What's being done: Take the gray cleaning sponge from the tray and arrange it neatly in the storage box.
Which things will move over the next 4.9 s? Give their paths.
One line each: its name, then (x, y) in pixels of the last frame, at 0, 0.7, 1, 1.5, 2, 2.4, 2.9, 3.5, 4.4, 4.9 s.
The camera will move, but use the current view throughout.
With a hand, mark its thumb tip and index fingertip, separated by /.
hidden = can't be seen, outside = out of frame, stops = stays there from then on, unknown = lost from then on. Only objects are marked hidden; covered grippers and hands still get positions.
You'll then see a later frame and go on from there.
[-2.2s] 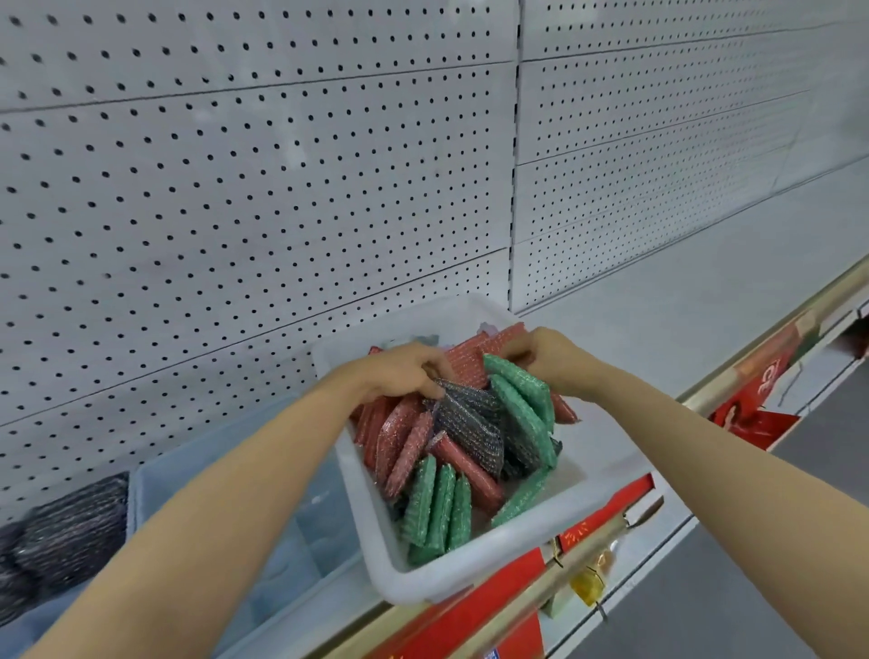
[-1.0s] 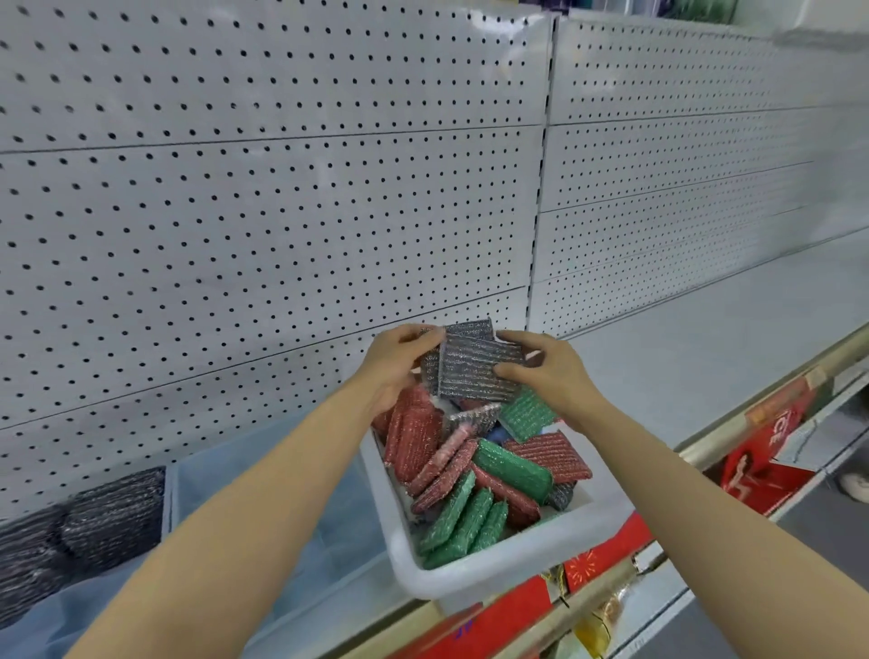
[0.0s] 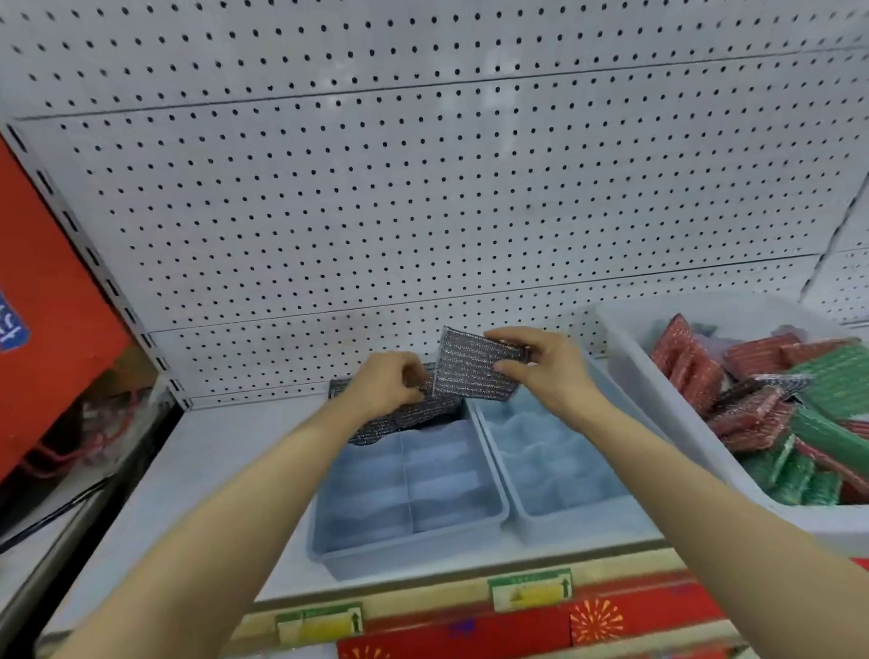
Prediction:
gray cleaning sponge: (477, 365) (430, 415) (434, 412) (444, 407) (444, 407) hidden hidden hidden hidden hidden
gray cleaning sponge: (418, 405) (429, 386) hidden hidden hidden hidden hidden hidden hidden hidden
gray cleaning sponge: (767, 386) (767, 386) (767, 386) (767, 386) (767, 386) (767, 386) (777, 366) (756, 341) (681, 315) (409, 347)
gray cleaning sponge: hidden hidden hidden hidden hidden hidden hidden hidden outside (641, 351)
green cleaning sponge: (835, 380) (835, 380) (835, 380) (835, 380) (835, 380) (835, 380) (837, 384) (768, 328) stops
left hand: (422, 400)/(424, 382) (419, 393)/(432, 369) (425, 374)/(430, 359) (438, 409)/(427, 364) (477, 366)/(470, 336) (746, 356)/(739, 358) (755, 352)/(794, 334) (740, 321)/(768, 306) (668, 310)/(681, 280) (400, 345)/(400, 324)
right hand: (497, 365)/(488, 334) (452, 409)/(427, 386) (462, 415)/(437, 393) (435, 419)/(453, 379) (493, 397)/(511, 349) (809, 388)/(812, 353) outside (862, 474)/(778, 387) outside (664, 358)/(656, 322)

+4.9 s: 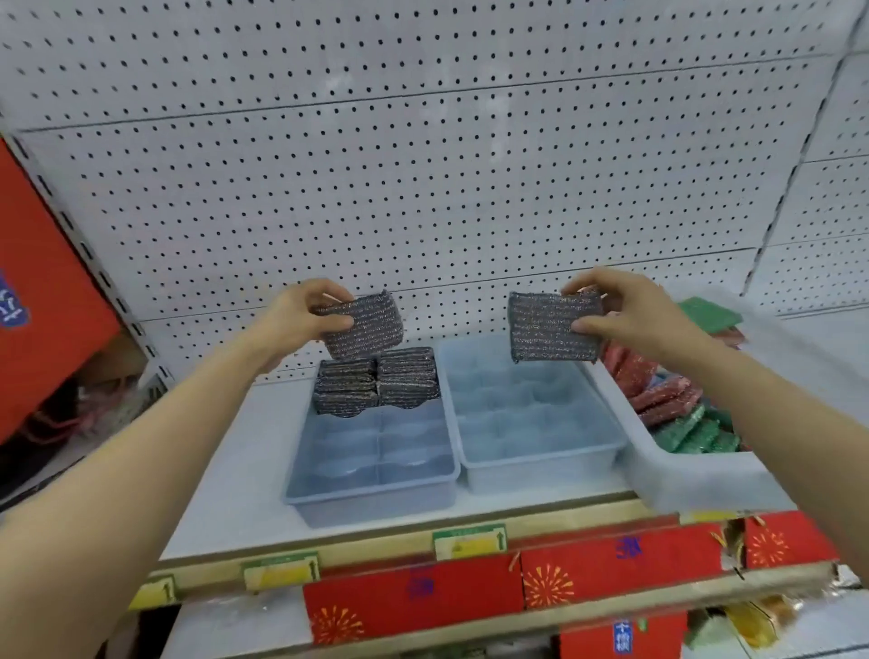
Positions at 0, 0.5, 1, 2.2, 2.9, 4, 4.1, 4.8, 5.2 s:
gray cleaning sponge: (360, 326) (348, 417) hidden hidden hidden hidden hidden hidden hidden
gray cleaning sponge: (554, 326) (398, 388) (337, 409) hidden hidden hidden hidden hidden hidden
gray cleaning sponge: (719, 402) (719, 402) (719, 402) (719, 402) (719, 402) (707, 327) (714, 300) (402, 337) (345, 420)
red cleaning sponge: (759, 418) (759, 418) (759, 418) (759, 418) (759, 418) (747, 425) (768, 418) (533, 325) (428, 363)
left hand: (350, 324)/(350, 305) (346, 416)/(348, 398) (330, 379)/(346, 368) (394, 389)/(376, 353) (713, 354)/(705, 362) (704, 314)/(694, 299) (702, 294)/(686, 277) (393, 330)/(397, 312) (331, 411)/(340, 398)
right hand: (573, 331)/(565, 300) (417, 391)/(410, 365) (359, 409)/(348, 389) (477, 383)/(478, 351) (816, 381)/(807, 343) (757, 405)/(727, 379) (768, 394)/(738, 382) (550, 330)/(546, 300) (452, 363)/(424, 333)

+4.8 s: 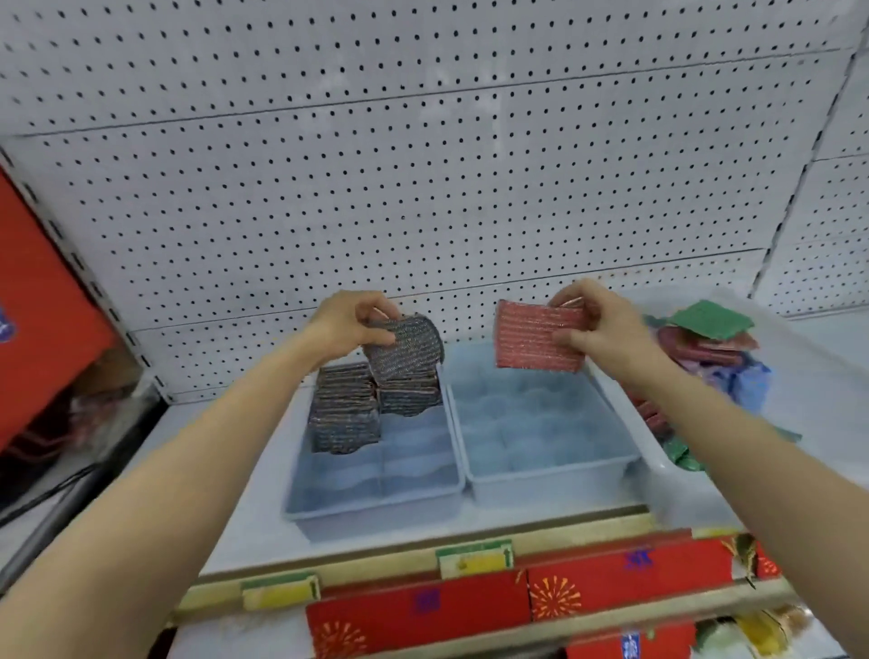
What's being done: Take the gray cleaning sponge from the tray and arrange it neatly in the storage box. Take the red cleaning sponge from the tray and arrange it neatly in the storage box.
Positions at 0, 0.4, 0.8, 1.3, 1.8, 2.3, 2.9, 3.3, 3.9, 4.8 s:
gray cleaning sponge: (403, 348) (345, 432) (357, 431) (363, 422) hidden hidden hidden hidden hidden hidden
red cleaning sponge: (539, 336) (430, 374) (402, 391) (398, 408) (407, 419) stops
red cleaning sponge: hidden (611, 332) (611, 332) (611, 332) (611, 332) (615, 336) (619, 340) (626, 279) (437, 314) (384, 397)
red cleaning sponge: hidden (634, 363) (634, 363) (634, 363) (634, 363) (638, 366) (643, 371) (638, 376) (580, 302) (417, 387)
left hand: (394, 341)/(397, 322) (330, 423)/(340, 410) (333, 422)/(354, 423) (375, 428)/(369, 382) (376, 430)/(371, 386) (543, 321)/(538, 308) (631, 332)/(632, 323) (601, 271)/(613, 240) (436, 309)/(443, 278) (396, 404)/(401, 372)
right hand: (557, 340)/(553, 310) (455, 374)/(426, 343) (430, 385)/(400, 359) (426, 394)/(410, 391) (395, 418)/(386, 374) (576, 341)/(590, 291) (652, 336)/(636, 334) (647, 366)/(634, 355) (590, 292)/(587, 271) (440, 374)/(417, 352)

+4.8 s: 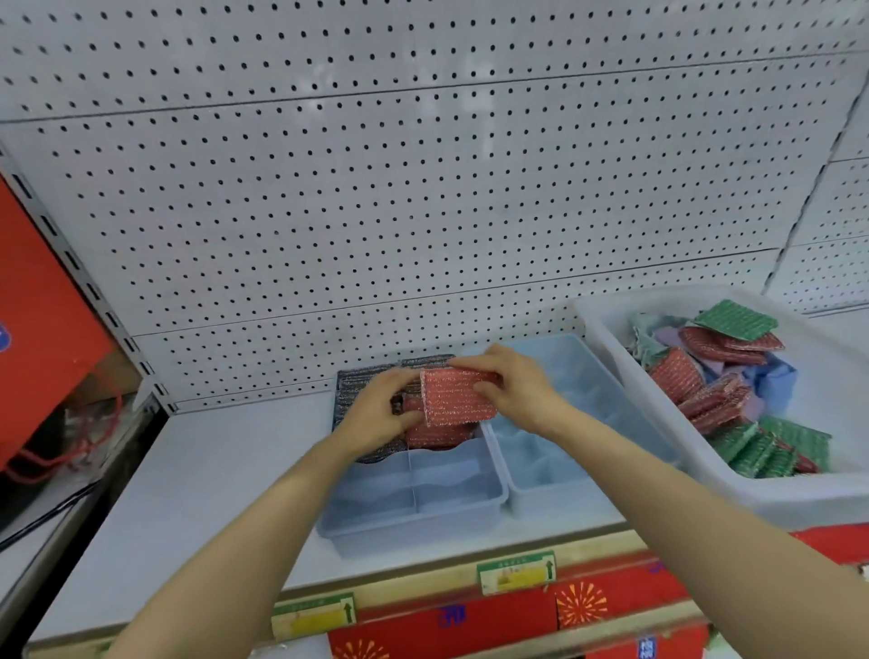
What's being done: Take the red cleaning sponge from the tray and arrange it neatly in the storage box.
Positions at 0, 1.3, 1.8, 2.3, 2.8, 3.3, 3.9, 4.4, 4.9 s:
red cleaning sponge: (458, 395) (416, 418) (431, 424) (444, 427) (442, 425) (439, 416) stops
red cleaning sponge: hidden hidden hidden hidden hidden hidden hidden (735, 358) (671, 313)
red cleaning sponge: hidden hidden hidden hidden hidden hidden hidden (713, 400) (732, 372)
left hand: (426, 412)/(429, 377) (414, 434)/(400, 381) (416, 445)/(408, 409) (425, 450)/(425, 416) (431, 464)/(417, 423) (438, 415)/(426, 369) (647, 361)/(655, 351) (724, 363)/(728, 337) (665, 311)/(673, 265)
right hand: (477, 380)/(451, 357) (455, 446)/(441, 415) (443, 411)/(442, 392) (455, 401)/(449, 404) (443, 392)/(444, 399) (441, 401)/(445, 376) (697, 357)/(684, 318) (791, 373)/(779, 332) (743, 369)/(709, 335)

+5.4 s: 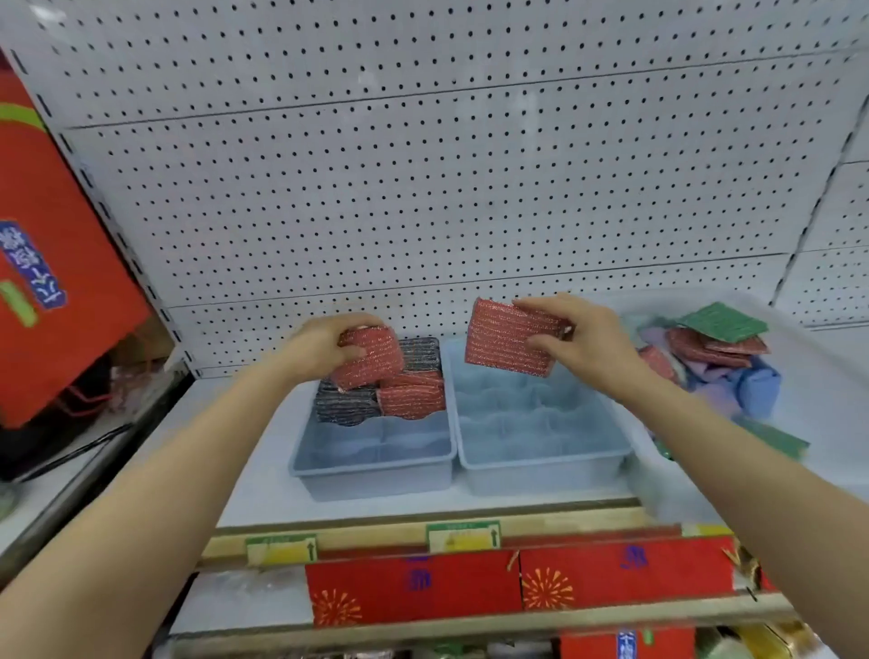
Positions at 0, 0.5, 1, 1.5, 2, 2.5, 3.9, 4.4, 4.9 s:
red cleaning sponge: (368, 356) (361, 421) hidden hidden hidden hidden hidden hidden hidden
red cleaning sponge: (513, 337) (409, 402) (336, 421) (356, 424) stops
red cleaning sponge: (657, 363) (657, 363) (657, 363) (657, 363) (657, 363) (657, 363) (648, 382) (663, 358) (661, 337)
left hand: (363, 349)/(382, 323) (356, 422)/(372, 382) (331, 385)/(343, 377) (348, 425)/(356, 394) (359, 434)/(357, 406) (422, 369)/(426, 368) (633, 350)/(634, 350) (657, 358)/(653, 342) (658, 344)/(651, 328)
right hand: (528, 341)/(516, 302) (427, 408)/(411, 370) (354, 424)/(332, 395) (379, 423)/(373, 410) (386, 430)/(397, 379) (418, 422)/(434, 375) (699, 378)/(719, 328) (762, 367)/(749, 342) (722, 350)/(707, 343)

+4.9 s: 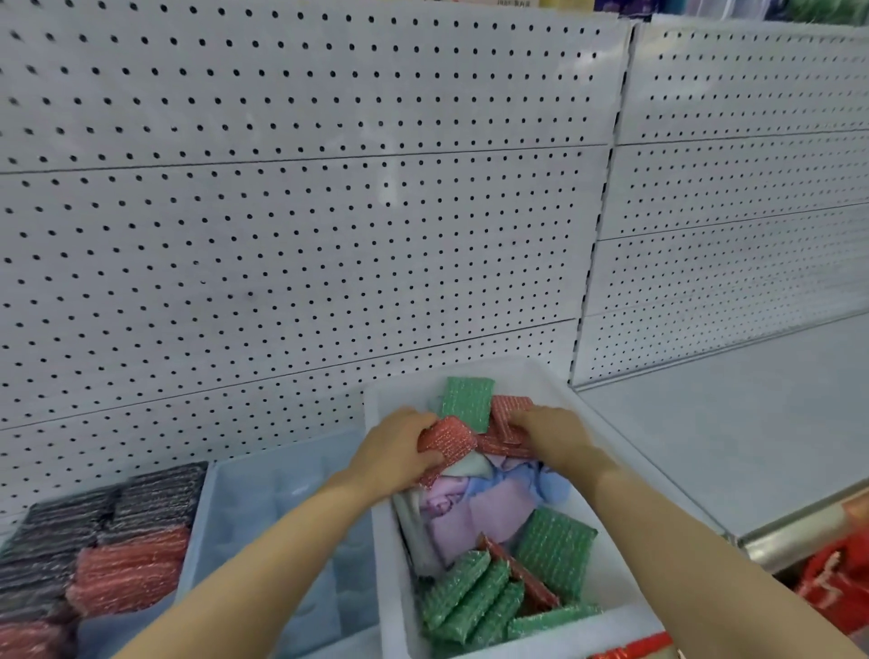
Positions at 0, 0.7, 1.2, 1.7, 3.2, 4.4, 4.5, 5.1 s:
red cleaning sponge: (444, 446) (434, 450) (297, 444) (58, 601) (39, 651) (82, 619) stops
red cleaning sponge: (508, 424) (502, 430) (506, 406) (229, 494) (152, 579) (27, 650) (37, 649) (63, 635)
left hand: (445, 450)/(441, 429) (434, 452)/(428, 439) (306, 439)/(315, 374) (86, 574)/(133, 507) (71, 583)/(94, 527) outside outside outside
right hand: (523, 432)/(511, 423) (506, 449)/(494, 415) (510, 405)/(507, 376) (225, 515)/(190, 468) (141, 592)/(108, 547) (36, 647)/outside (47, 654)/outside (52, 654)/(28, 603)

